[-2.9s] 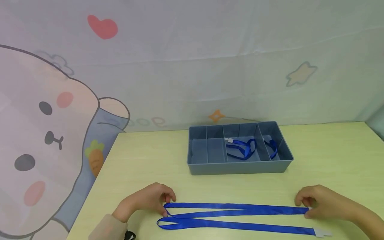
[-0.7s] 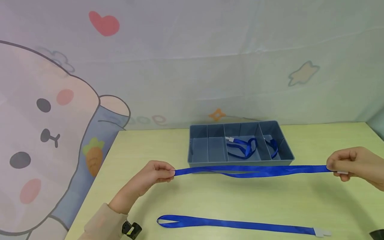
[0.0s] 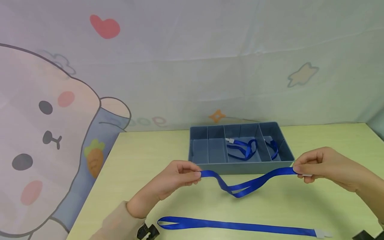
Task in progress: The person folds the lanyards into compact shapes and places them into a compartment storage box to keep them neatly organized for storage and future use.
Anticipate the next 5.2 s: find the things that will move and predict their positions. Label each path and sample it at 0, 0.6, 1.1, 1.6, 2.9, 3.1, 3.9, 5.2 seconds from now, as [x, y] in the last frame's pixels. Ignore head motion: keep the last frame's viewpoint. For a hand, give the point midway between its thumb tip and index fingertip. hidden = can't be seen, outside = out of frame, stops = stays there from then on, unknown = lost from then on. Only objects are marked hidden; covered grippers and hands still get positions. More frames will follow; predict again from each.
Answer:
blue lanyard with white clip: [243, 189] [244, 187] [242, 185] [245, 189] [239, 166] [238, 166] [238, 170] [234, 168]
left hand: [199, 172] [216, 171] [231, 172] [237, 171] [240, 165] [239, 164] [228, 157] [219, 154]
right hand: [288, 166] [271, 168] [250, 174] [239, 168] [237, 163] [236, 163] [238, 167] [231, 186]

